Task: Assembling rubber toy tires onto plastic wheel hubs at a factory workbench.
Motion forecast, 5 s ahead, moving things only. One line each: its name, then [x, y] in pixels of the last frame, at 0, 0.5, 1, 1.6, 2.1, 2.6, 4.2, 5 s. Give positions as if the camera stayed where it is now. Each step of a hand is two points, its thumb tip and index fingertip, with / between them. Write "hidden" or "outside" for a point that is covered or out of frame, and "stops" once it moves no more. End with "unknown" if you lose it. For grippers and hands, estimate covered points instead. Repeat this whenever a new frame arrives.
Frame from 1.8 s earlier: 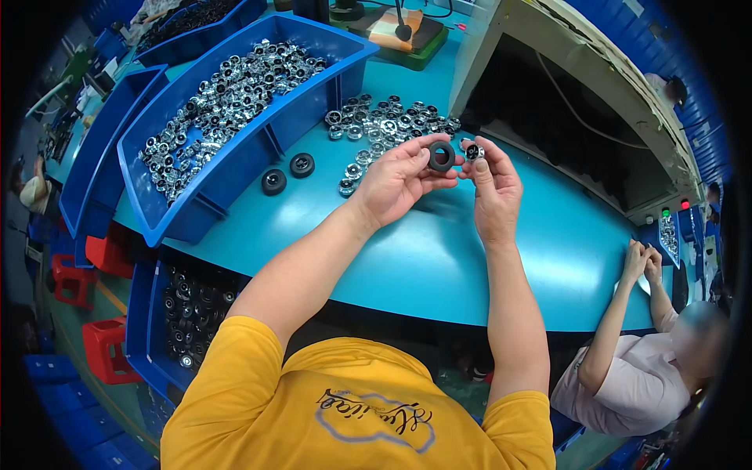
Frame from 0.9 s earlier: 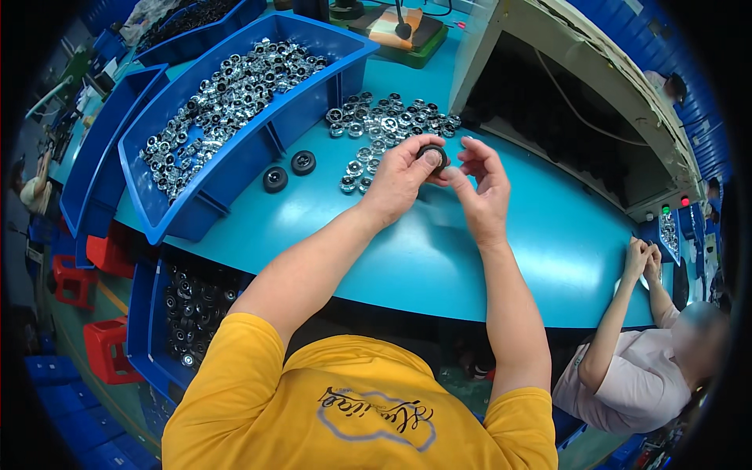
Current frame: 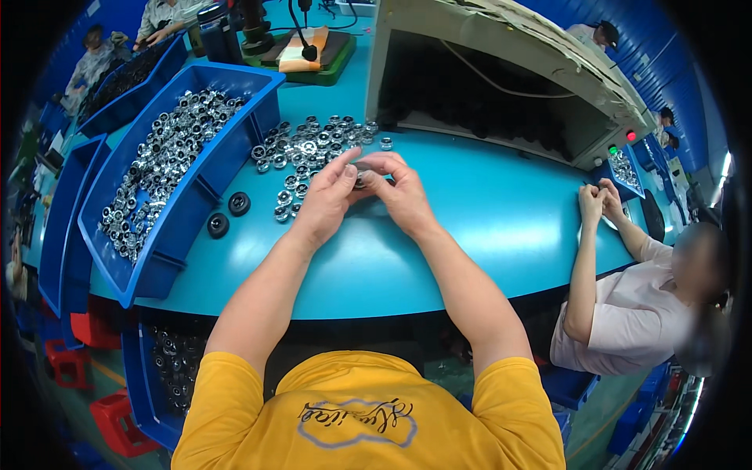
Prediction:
black rubber toy tire: [357, 179] [357, 177] [370, 173] [374, 171] [371, 175] [366, 174] [365, 176] [366, 188]
chrome plastic wheel hub: [360, 180] [366, 177] [372, 175] [375, 172] [374, 174] [365, 174] [368, 176] [366, 188]
left hand: [355, 167]/[362, 151] [355, 171]/[363, 158] [374, 187]/[373, 153] [373, 190]/[374, 154] [372, 191]/[375, 158] [362, 173]/[369, 153] [365, 180]/[371, 161] [363, 174]/[366, 166]
right hand: [360, 177]/[360, 161] [356, 174]/[358, 168] [368, 171]/[368, 166] [374, 171]/[373, 168] [376, 170]/[373, 167] [372, 169]/[368, 165] [378, 167]/[369, 171] [372, 170]/[367, 166]

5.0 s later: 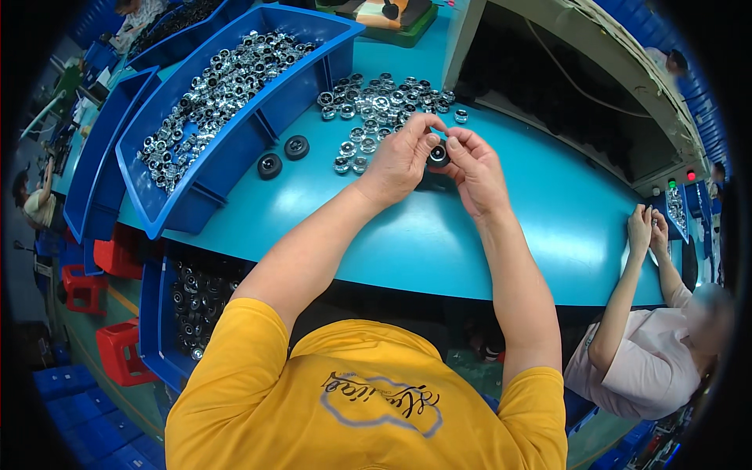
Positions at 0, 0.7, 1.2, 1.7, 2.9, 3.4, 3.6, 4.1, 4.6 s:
black rubber toy tire: [437, 154] [448, 145] [447, 148] [442, 144] [441, 139] [410, 123] [305, 156] [284, 176] [281, 175]
chrome plastic wheel hub: [437, 154] [450, 144] [451, 148] [445, 144] [442, 139] [414, 123] [308, 156] [282, 175] [281, 174]
black rubber toy tire: hidden hidden hidden hidden hidden hidden hidden [485, 100] [444, 109]
left hand: [437, 138]/[441, 131] [452, 170]/[455, 133] [452, 171]/[459, 135] [447, 164]/[453, 133] [444, 156]/[444, 123] [413, 145]/[408, 113] [313, 173]/[303, 143] [291, 187]/[283, 154] [420, 134]/[418, 117]
right hand: [447, 136]/[441, 131] [463, 131]/[458, 128] [466, 133]/[454, 130] [449, 135]/[452, 125] [457, 135]/[455, 126] [487, 124]/[485, 123] [478, 133]/[482, 124] [478, 107]/[483, 89] [448, 115]/[451, 107]

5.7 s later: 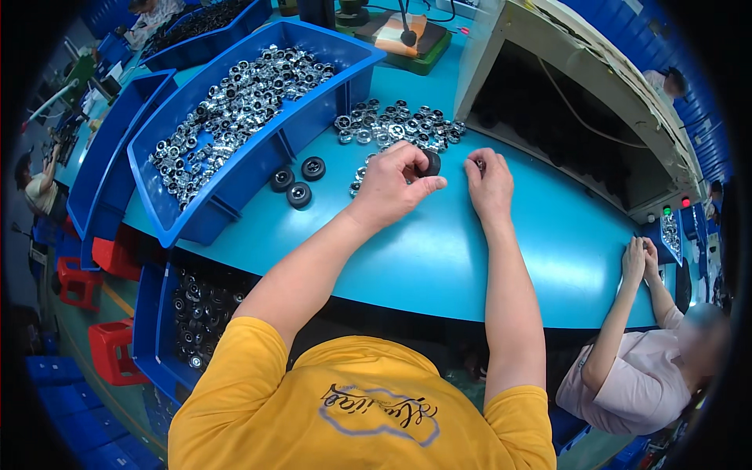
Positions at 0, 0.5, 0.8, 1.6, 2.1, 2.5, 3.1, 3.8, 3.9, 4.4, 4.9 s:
chrome plastic wheel hub: [479, 164] [458, 160] [451, 162] [440, 161] [440, 157] [438, 160] [437, 162] [421, 166] [423, 168] [426, 163] [437, 163]
left hand: [442, 185]/[423, 167] [444, 187]/[424, 153] [439, 175]/[426, 144] [432, 168]/[433, 144] [430, 163]/[437, 146] [429, 161]/[434, 143] [438, 170]/[442, 148] [431, 169]/[434, 157] [430, 168]/[434, 157] [428, 165]/[438, 148] [435, 181]/[446, 147]
right hand: [465, 168]/[472, 156] [456, 164]/[459, 150] [450, 170]/[454, 150] [440, 174]/[449, 149] [437, 172]/[449, 163] [441, 173]/[448, 166] [437, 177]/[445, 167] [428, 183]/[428, 159] [426, 183]/[428, 159] [428, 172]/[431, 158] [436, 166]/[438, 155]

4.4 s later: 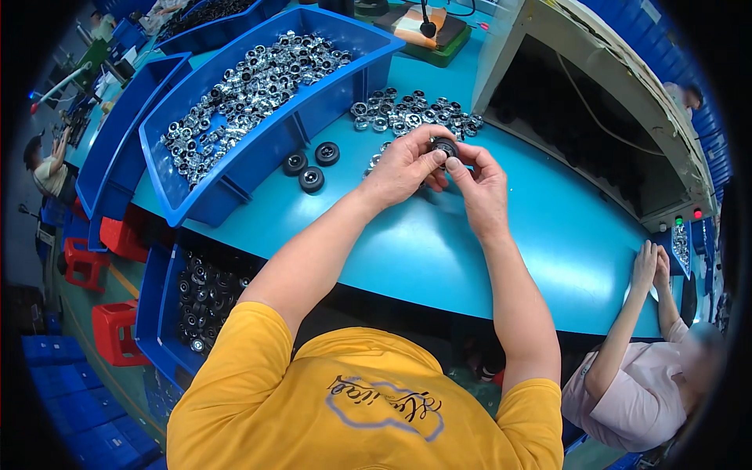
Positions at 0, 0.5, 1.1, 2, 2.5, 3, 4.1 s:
left hand: [445, 155]/[456, 139] [451, 171]/[464, 138] [448, 173]/[459, 138] [456, 166]/[462, 133] [451, 172]/[458, 135] [454, 163]/[457, 135] [450, 175]/[459, 144]
right hand: [445, 162]/[449, 149] [453, 157]/[455, 146] [457, 155]/[456, 146] stops

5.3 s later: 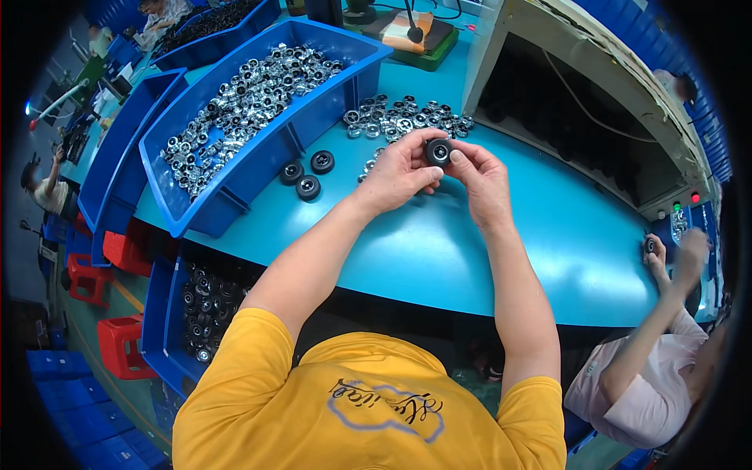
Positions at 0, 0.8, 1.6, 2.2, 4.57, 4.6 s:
black rubber toy tire: [438, 152] [436, 154] hidden hidden [349, 118] [349, 118]
chrome plastic wheel hub: [439, 152] [438, 153] hidden hidden [352, 117] [352, 117]
left hand: [439, 171]/[445, 139] [434, 170]/[443, 139] [381, 131]/[366, 117] [396, 113]/[400, 94] [441, 146]/[451, 153] [438, 146]/[449, 154]

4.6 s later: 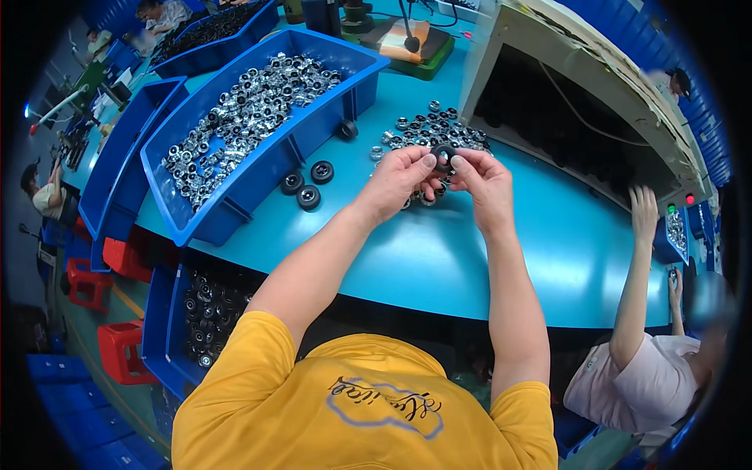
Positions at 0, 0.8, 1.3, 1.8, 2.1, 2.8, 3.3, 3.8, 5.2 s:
black rubber toy tire: [443, 157] [440, 157] [426, 163] [429, 168] [430, 170] [434, 169] [435, 169] [436, 169] [436, 158]
left hand: [434, 156]/[444, 164] [437, 166]/[439, 163] [436, 178]/[423, 152] [443, 184]/[426, 152] [447, 184]/[428, 143] [451, 189]/[435, 152] [455, 190]/[436, 154] [457, 193]/[438, 154] [426, 150]/[432, 144]
right hand: [454, 159]/[453, 154] [454, 160]/[448, 153] [446, 165]/[433, 165] [449, 165]/[435, 173] [451, 166]/[434, 172] [454, 164]/[435, 172] [451, 165]/[432, 174] [450, 165]/[431, 171] [474, 169]/[482, 162]

